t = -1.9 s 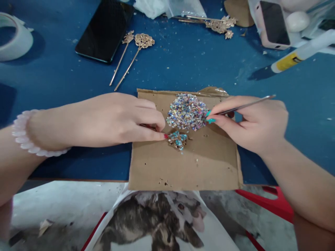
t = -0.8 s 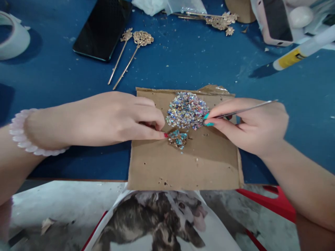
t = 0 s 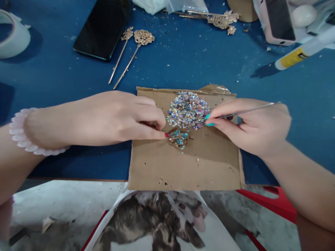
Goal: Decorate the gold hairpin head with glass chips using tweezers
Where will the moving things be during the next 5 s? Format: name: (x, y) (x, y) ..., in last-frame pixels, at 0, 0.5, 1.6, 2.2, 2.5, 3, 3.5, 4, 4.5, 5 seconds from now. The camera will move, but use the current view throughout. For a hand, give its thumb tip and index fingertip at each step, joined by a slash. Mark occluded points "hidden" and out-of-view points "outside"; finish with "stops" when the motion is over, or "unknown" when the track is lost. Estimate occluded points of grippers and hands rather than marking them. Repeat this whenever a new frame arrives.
metal tweezers: (236, 114) (236, 114) (239, 106) (236, 107) (235, 106) (238, 105) (241, 97) (238, 96) (229, 96) (235, 94)
right hand: (206, 113)/(206, 119) (206, 115)/(205, 120) (208, 105)/(206, 112) (205, 107)/(205, 112) (206, 105)/(204, 110) (209, 106)/(211, 111) (215, 100)/(214, 106) (208, 100)/(207, 103) (207, 99)/(203, 104) (209, 97)/(207, 104)

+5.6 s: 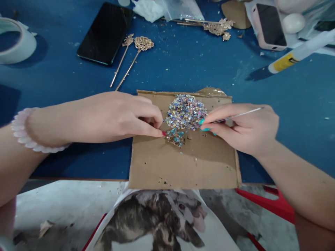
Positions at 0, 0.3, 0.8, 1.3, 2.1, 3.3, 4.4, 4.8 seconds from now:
metal tweezers: (222, 121) (221, 122) (219, 119) (219, 118) (218, 118) (228, 137) (220, 135) (222, 137)
left hand: (158, 125)/(160, 134) (162, 129)/(157, 132) (159, 129)/(159, 132) (157, 127)/(159, 132) (156, 125)/(160, 133) (155, 127)/(161, 133) (149, 122)/(163, 136) (151, 125)/(163, 134)
right hand: (200, 119)/(199, 125) (199, 123)/(201, 129) (197, 117)/(198, 123) (197, 117)/(198, 122) (197, 117)/(198, 122) (192, 139)/(197, 146) stops

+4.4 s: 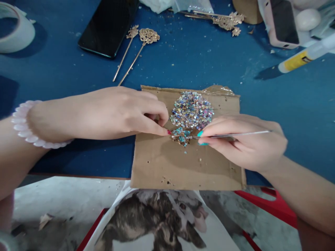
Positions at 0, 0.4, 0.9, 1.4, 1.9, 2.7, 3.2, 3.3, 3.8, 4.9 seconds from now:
metal tweezers: (228, 135) (230, 138) (232, 140) (235, 140) (234, 136) (228, 138) (229, 136) (228, 136) (228, 139) (226, 144)
left hand: (154, 119)/(166, 135) (155, 122)/(167, 133) (155, 124)/(167, 133) (154, 121)/(167, 133) (156, 123)/(167, 136) (157, 122)/(164, 132) (164, 122)/(163, 130) (165, 122)/(163, 131) (166, 125)/(162, 130) (163, 127)/(166, 133)
right hand: (197, 134)/(201, 141) (198, 136)/(203, 143) (196, 138)/(202, 143) (197, 137)/(202, 143) (197, 140)/(203, 145) (194, 140)/(199, 146) (195, 139)/(198, 146) (194, 138)/(198, 145) (195, 141)/(201, 147) (195, 144)/(199, 148)

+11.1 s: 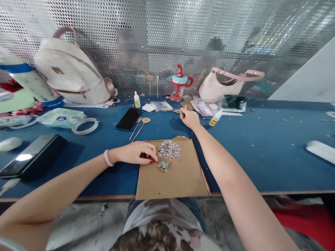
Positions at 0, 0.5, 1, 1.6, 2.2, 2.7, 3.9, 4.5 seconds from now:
metal tweezers: hidden (182, 117) (177, 123) (181, 136) (190, 150) (186, 153) (185, 153) (187, 145)
left hand: (153, 164)/(158, 159) (153, 162)/(157, 162) (155, 159)/(157, 163) (156, 157)/(148, 160) (155, 164)/(146, 159) (156, 164)/(146, 159) (158, 161)/(147, 159) (158, 161)/(148, 159)

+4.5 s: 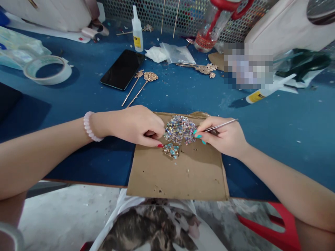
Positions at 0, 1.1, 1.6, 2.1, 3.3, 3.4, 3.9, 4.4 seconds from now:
metal tweezers: (212, 129) (212, 130) (209, 132) (209, 136) (203, 136) (203, 137) (206, 135) (214, 135)
left hand: (162, 142)/(147, 138) (161, 141)/(147, 138) (161, 142)/(147, 138) (156, 143)/(146, 142) (150, 144)/(147, 148) stops
right hand: (193, 132)/(196, 137) (194, 136)/(198, 139) (191, 137)/(195, 139) (190, 140)/(194, 144) (189, 140)/(191, 142) (189, 140)/(192, 142) (190, 138)/(192, 143) (193, 140)/(196, 143)

